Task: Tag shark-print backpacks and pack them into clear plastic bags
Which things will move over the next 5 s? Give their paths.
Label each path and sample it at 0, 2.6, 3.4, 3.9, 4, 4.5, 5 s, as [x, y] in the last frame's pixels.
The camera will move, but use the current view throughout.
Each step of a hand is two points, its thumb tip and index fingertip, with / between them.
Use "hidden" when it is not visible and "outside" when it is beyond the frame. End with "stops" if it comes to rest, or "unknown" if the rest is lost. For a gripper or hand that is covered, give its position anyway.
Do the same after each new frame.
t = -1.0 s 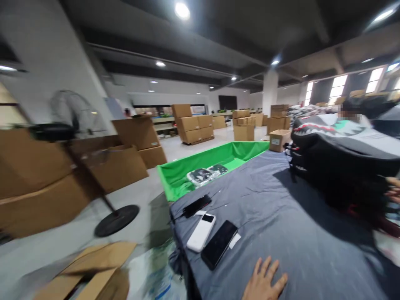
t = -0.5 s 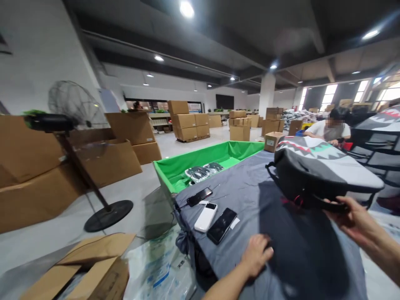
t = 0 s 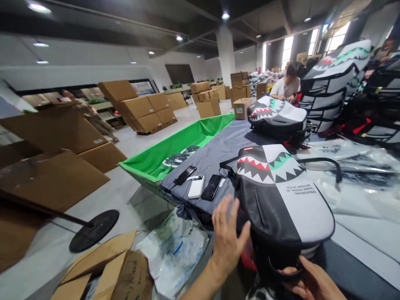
black and white shark-print backpack: [283, 200] [270, 190] stops
translucent white wrapping sheet: hidden [356, 243] [291, 278] [279, 256] [280, 256] [300, 265] [297, 248]
left hand: [245, 223]/[239, 203] [321, 296]/[313, 267] [271, 246]/[271, 250] [270, 251]/[271, 247] [276, 257]/[278, 253] [279, 254]/[279, 251] [279, 253]/[284, 247]
right hand: [300, 256]/[289, 271] [362, 256]/[360, 255] [303, 265]/[302, 262] [295, 251]/[279, 244] [295, 252]/[279, 244] [324, 265]/[326, 263] [305, 223]/[308, 225]

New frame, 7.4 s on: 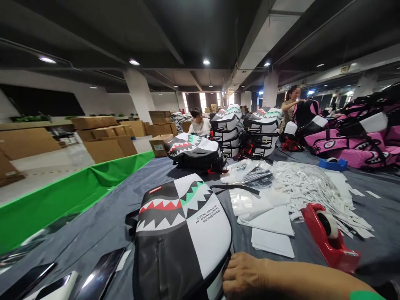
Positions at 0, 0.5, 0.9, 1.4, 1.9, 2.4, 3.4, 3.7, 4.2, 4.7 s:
black and white shark-print backpack: [182, 238] [178, 223] [182, 226] [185, 214] [185, 214] [187, 226] [182, 228] [182, 227] [183, 226] [186, 227]
translucent white wrapping sheet: [219, 285] [189, 247] [197, 199] [196, 229] [204, 252] [209, 293] outside outside outside outside
right hand: [224, 296]/[232, 291] [206, 239]/[213, 213] [215, 208]/[211, 188] [220, 221]/[212, 216] [224, 230]/[219, 243] [223, 276]/[215, 275] [216, 272]/[222, 284] [215, 275]/[225, 283] [216, 273]/[226, 283] [240, 280]/[233, 290]

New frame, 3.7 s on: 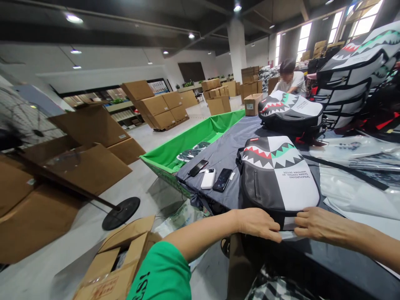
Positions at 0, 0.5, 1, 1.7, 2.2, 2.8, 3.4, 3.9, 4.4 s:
black and white shark-print backpack: [277, 178] [277, 178] [277, 180] [278, 179] [278, 177] [280, 177] [286, 178] [282, 180] [281, 178]
translucent white wrapping sheet: [288, 235] [284, 236] [282, 236] [301, 234] [302, 236] [280, 232] [308, 225] [316, 235] [316, 237]
left hand: [272, 236]/[271, 240] [268, 238]/[264, 237] [263, 245]/[262, 244] [295, 242]/[288, 248] [298, 247]/[286, 245] [263, 225]/[265, 227] [317, 223]/[305, 250] [306, 246]/[301, 250] [304, 243]/[304, 247]
right hand: [297, 225]/[304, 236] [299, 225]/[305, 236] [318, 245]/[308, 245] [313, 222]/[307, 230] [310, 233]/[312, 241] [298, 231]/[296, 236] [313, 233]/[305, 230] [323, 239]/[318, 231] [314, 220]/[320, 223]

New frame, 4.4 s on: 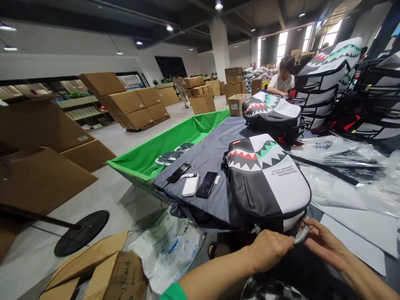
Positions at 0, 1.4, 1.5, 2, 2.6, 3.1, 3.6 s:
translucent white wrapping sheet: [301, 236] [297, 220] [295, 219] stops
left hand: [290, 244]/[290, 248] [287, 231]/[292, 229] [287, 229]/[291, 227] [292, 227]/[287, 224] [302, 239]/[292, 233] [288, 229]/[291, 230] [288, 230]/[288, 220]

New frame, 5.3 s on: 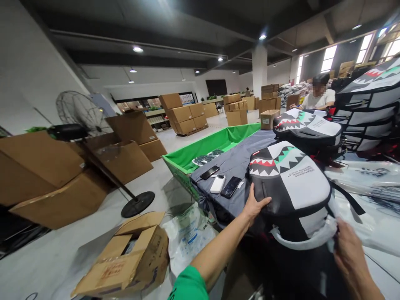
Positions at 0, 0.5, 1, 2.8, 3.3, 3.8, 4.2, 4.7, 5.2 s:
black and white shark-print backpack: [291, 187] [284, 194] [265, 191] [272, 187] [268, 186] stops
translucent white wrapping sheet: hidden [273, 247] [248, 238] [251, 234] stops
translucent white wrapping sheet: hidden hidden [395, 285] hidden [298, 276] [297, 272] [285, 261] [283, 258] [287, 262]

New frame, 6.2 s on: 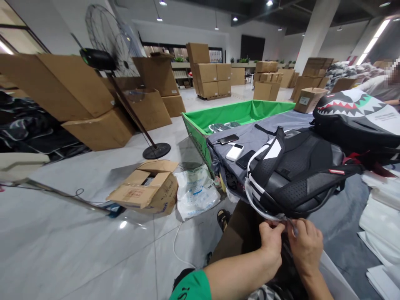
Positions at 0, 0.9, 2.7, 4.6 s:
black and white shark-print backpack: [297, 173] [295, 174] [281, 174] [293, 178]
translucent white wrapping sheet: [258, 210] [258, 210] [246, 204] [255, 212]
translucent white wrapping sheet: [325, 267] [303, 260] [315, 269] [290, 234]
left hand: [285, 223]/[279, 223] [287, 223]/[288, 224] [296, 229]/[289, 229] [290, 222]/[282, 218]

